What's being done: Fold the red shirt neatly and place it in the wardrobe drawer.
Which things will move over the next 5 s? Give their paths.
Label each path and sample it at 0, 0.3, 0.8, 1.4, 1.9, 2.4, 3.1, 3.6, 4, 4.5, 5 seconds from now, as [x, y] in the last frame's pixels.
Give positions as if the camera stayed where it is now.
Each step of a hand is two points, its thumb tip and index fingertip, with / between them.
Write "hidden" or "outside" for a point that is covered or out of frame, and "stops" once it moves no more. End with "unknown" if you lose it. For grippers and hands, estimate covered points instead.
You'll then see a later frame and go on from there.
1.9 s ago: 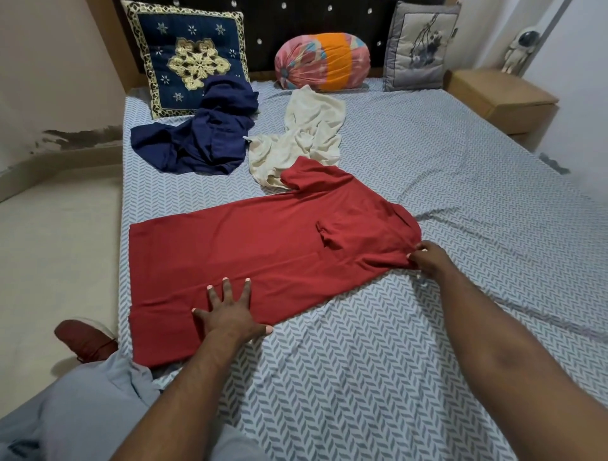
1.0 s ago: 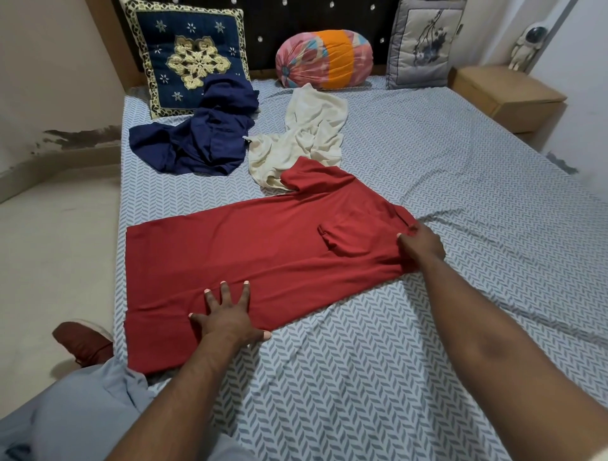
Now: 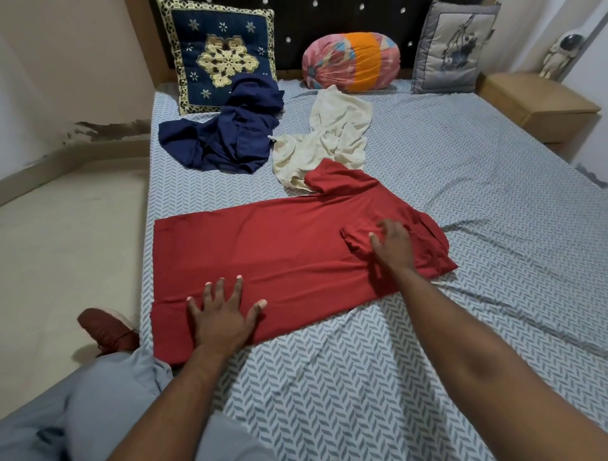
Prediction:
red polo shirt: [295, 259] [293, 258] [294, 261] [304, 271] [308, 275] [300, 273] [301, 277] [297, 277] [299, 277] [297, 277] [311, 275]
left hand: [264, 300]/[240, 279] [218, 273]/[203, 262] [159, 218]/[165, 213] [154, 279]/[157, 271] [174, 293]/[169, 277] [256, 286]/[232, 257] [221, 275]/[194, 252] [219, 274]/[192, 250] [219, 274]/[192, 251] [219, 273]/[193, 251] [192, 302]/[177, 275]
right hand: [371, 237]/[378, 228] [324, 229]/[324, 223] [325, 186]/[322, 187] [357, 222]/[359, 220] [354, 246]/[365, 240] [359, 215]/[366, 203] [398, 218]/[410, 222] [411, 221]/[397, 228] [370, 208]/[374, 207] [366, 231]/[376, 224] [288, 275]/[288, 259]

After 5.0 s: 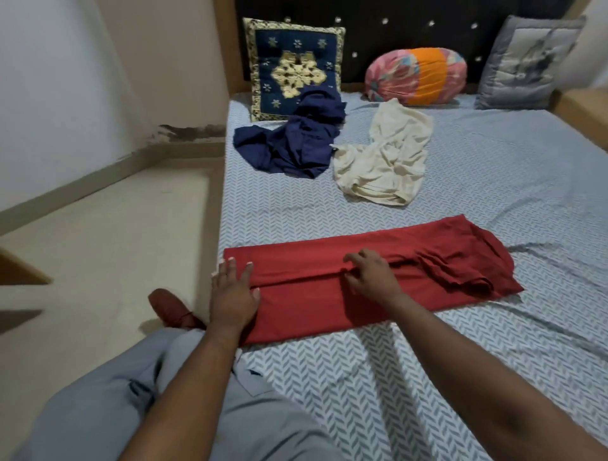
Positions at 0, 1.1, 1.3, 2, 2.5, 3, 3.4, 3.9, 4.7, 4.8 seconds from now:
red polo shirt: [371, 278] [370, 276] [376, 277] [398, 272] stops
left hand: [260, 289]/[248, 264] [250, 317]/[248, 320] [265, 316]/[260, 304] [317, 323]/[316, 306] [281, 280]/[275, 260] [285, 281]/[282, 261] [285, 266]/[279, 243] [305, 292]/[286, 266] [300, 305]/[266, 295] [297, 308]/[282, 303]
right hand: [348, 276]/[347, 261] [220, 273]/[236, 259] [254, 255]/[257, 261] [302, 260]/[315, 258] [299, 316]/[327, 288] [296, 334]/[287, 322] [297, 332]/[284, 319] [299, 270]/[294, 256] [263, 273]/[287, 258] [267, 273]/[289, 246]

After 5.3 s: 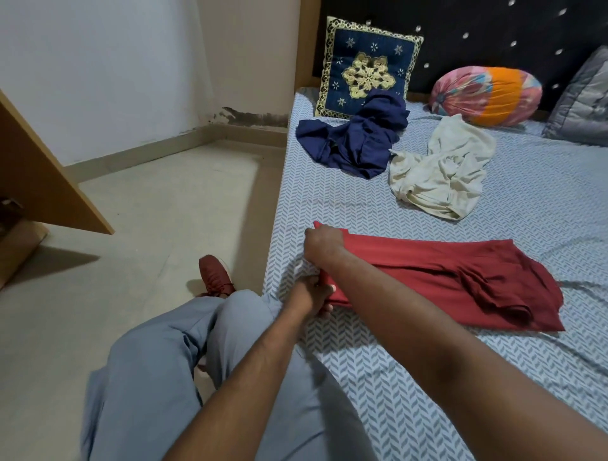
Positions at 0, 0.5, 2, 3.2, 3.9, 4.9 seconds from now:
red polo shirt: [442, 282] [388, 284] [412, 283] [363, 289] [357, 288] [362, 282]
left hand: [330, 288]/[329, 292] [259, 272]/[257, 279] [373, 292]/[369, 260] [301, 284]/[308, 257] [318, 308]/[289, 267] [415, 340]/[411, 335]
right hand: [312, 240]/[310, 230] [262, 243]/[268, 223] [463, 299]/[472, 270] [338, 253]/[333, 247] [313, 237]/[304, 234] [428, 262]/[403, 259]

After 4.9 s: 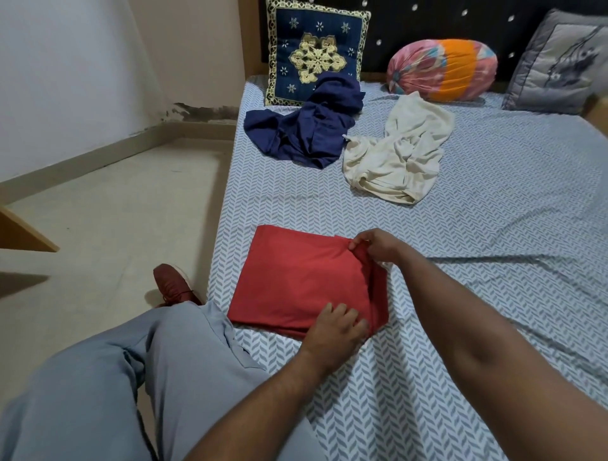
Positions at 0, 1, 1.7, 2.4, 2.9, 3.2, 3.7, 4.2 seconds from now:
red polo shirt: [309, 280] [346, 325] [328, 313] stops
left hand: [361, 338]/[357, 332] [265, 246]/[281, 248] [290, 338]/[268, 303] [278, 270]/[280, 266] [310, 244]/[291, 231] [296, 232]/[284, 228] [289, 265]/[278, 247] [279, 279]/[276, 270]
right hand: [378, 252]/[353, 252] [431, 270]/[425, 259] [358, 318]/[374, 317] [318, 284]/[309, 276] [307, 271]/[318, 271] [307, 271]/[317, 271] [369, 262]/[379, 263] [378, 273]/[381, 277]

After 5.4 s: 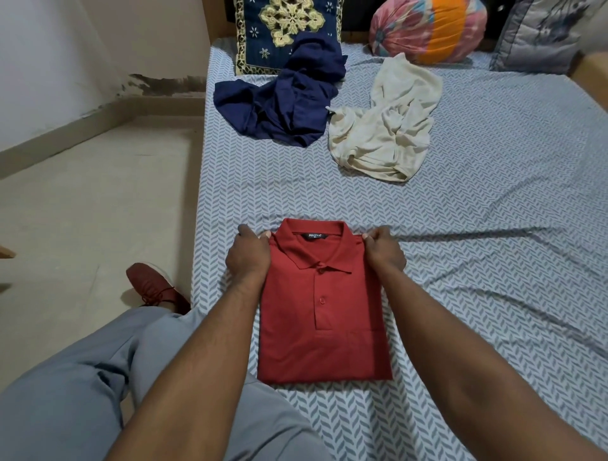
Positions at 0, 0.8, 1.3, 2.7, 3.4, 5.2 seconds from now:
red polo shirt: [321, 304] [328, 332] [327, 323] [60, 215] hidden hidden
left hand: [264, 233]/[249, 236] [284, 384]/[269, 381] [298, 304]/[274, 256] [57, 221]/[48, 164] unknown
right hand: [367, 234]/[374, 239] [359, 346]/[383, 349] [360, 300]/[367, 265] [157, 200]/[152, 143] outside unknown

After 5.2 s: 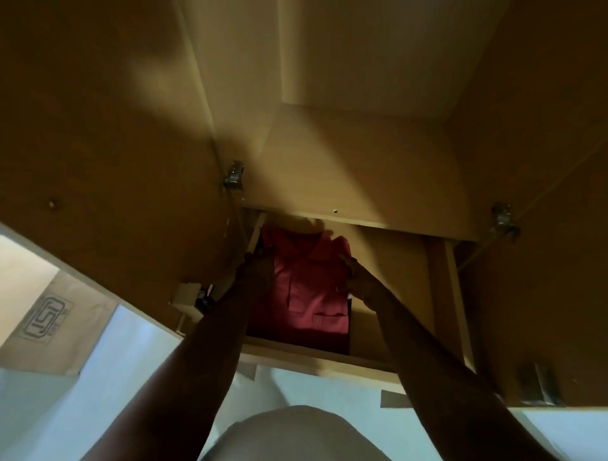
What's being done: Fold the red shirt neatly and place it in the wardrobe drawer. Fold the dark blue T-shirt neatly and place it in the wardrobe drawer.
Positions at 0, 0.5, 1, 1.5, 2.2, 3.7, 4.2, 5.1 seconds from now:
red polo shirt: [304, 288] [306, 290] [305, 291] [283, 305] hidden hidden hidden hidden
left hand: [281, 269]/[271, 259] [282, 281]/[275, 264] [297, 284]/[291, 261] [336, 437]/[346, 440] outside outside outside outside
right hand: [345, 292]/[340, 259] [332, 292]/[345, 272] [342, 304]/[355, 282] outside/[372, 453] outside outside outside outside

